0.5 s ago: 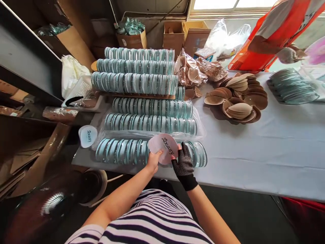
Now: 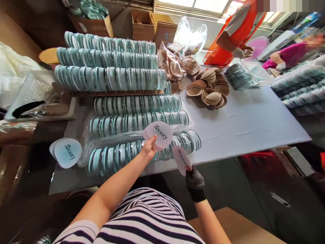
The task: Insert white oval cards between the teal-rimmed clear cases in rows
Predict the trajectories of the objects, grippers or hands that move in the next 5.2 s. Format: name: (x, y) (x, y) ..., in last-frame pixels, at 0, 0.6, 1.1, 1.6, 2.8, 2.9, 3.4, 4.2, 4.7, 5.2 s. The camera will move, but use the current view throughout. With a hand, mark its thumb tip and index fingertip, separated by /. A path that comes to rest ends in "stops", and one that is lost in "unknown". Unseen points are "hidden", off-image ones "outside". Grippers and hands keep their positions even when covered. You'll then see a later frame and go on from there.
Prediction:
stack of white oval cards: (158, 134) (160, 136) (159, 136) (162, 136) (151, 135) (151, 135) (150, 136) (139, 136) stops
white oval card: (181, 160) (170, 156) hidden hidden hidden hidden hidden hidden hidden hidden
white oval card: hidden hidden hidden hidden hidden hidden (153, 135) (151, 159) hidden hidden
left hand: (156, 136)/(155, 132) (159, 135)/(158, 134) (159, 136)/(157, 133) (161, 137)/(159, 134) (150, 134)/(148, 131) (150, 134)/(147, 132) (150, 137)/(148, 134) (138, 135)/(136, 133) (138, 136)/(137, 134) (140, 137)/(138, 135)
right hand: (189, 166)/(187, 164) (173, 158)/(173, 158) (168, 150)/(166, 152) (177, 141)/(177, 136) (162, 157)/(161, 158) (160, 156)/(159, 158) (163, 139)/(165, 133) (153, 169)/(153, 165) (150, 160)/(150, 160) unknown

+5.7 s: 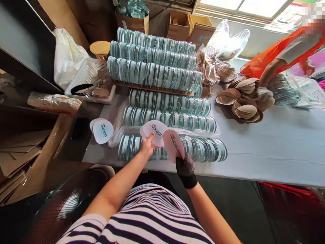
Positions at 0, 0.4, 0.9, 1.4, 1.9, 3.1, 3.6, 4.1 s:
stack of white oval cards: (154, 132) (151, 132) (151, 132) (151, 132) (151, 130) (141, 130) stops
white oval card: (174, 145) (160, 152) hidden hidden hidden hidden hidden hidden
white oval card: hidden hidden hidden hidden (154, 129) (152, 151) hidden hidden
left hand: (155, 133)/(152, 131) (151, 131)/(149, 130) (151, 131)/(149, 129) (151, 131)/(148, 129) (151, 129)/(149, 128) (139, 129)/(138, 128) stops
right hand: (175, 155)/(175, 149) (160, 160)/(162, 157) (161, 156)/(161, 158) (156, 153)/(156, 158) (160, 146)/(157, 150) (151, 159)/(152, 154) (150, 154)/(149, 156) (147, 149)/(146, 153)

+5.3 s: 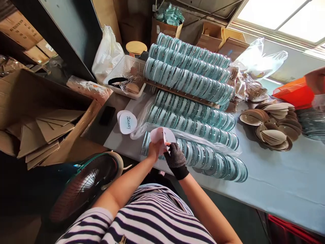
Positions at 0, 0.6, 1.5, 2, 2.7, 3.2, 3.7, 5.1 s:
stack of white oval cards: (159, 137) (127, 121) stops
white oval card: (165, 140) (166, 169) (159, 159) hidden hidden hidden hidden hidden
white oval card: hidden hidden hidden hidden hidden hidden (130, 121) (153, 157)
left hand: (163, 139)/(161, 138) (128, 121)/(117, 115) (156, 149)/(159, 142) (154, 148)/(158, 142) (154, 147)/(158, 142) (154, 146)/(157, 140) (125, 126)/(120, 123) (147, 142)/(148, 138)
right hand: (168, 147)/(169, 141) (170, 171)/(169, 165) (161, 160)/(160, 161) (159, 151)/(159, 152) (157, 155)/(155, 155) (159, 154)/(159, 158) (147, 135)/(145, 129) (158, 164)/(155, 160)

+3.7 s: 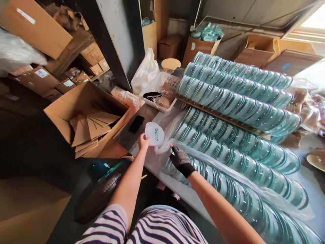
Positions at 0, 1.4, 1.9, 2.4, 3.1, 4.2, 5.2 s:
white oval card: (155, 134) (173, 180) (172, 173) hidden hidden hidden hidden
left hand: (149, 138)/(145, 134) (169, 160)/(171, 155) unknown
right hand: (171, 153)/(170, 146) (178, 191)/(175, 183) (171, 171)/(173, 170) (174, 167)/(172, 168) (172, 170)/(172, 173) (174, 165)/(173, 165) (173, 165)/(172, 166)

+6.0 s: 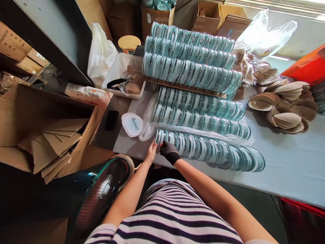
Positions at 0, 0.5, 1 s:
right hand: (161, 146)/(159, 147) (155, 151)/(155, 155) (161, 152)/(164, 154)

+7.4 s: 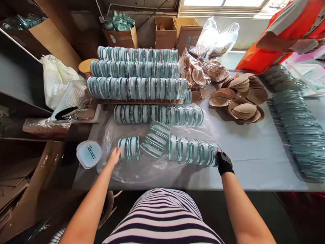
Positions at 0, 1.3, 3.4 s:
row of teal-rimmed clear cases: (168, 146) (162, 173) (164, 168)
left hand: (120, 147)/(121, 145) (114, 179)/(114, 174) (157, 180)/(160, 163)
right hand: (219, 151)/(217, 153) (169, 169)/(167, 171) (220, 159)/(217, 158)

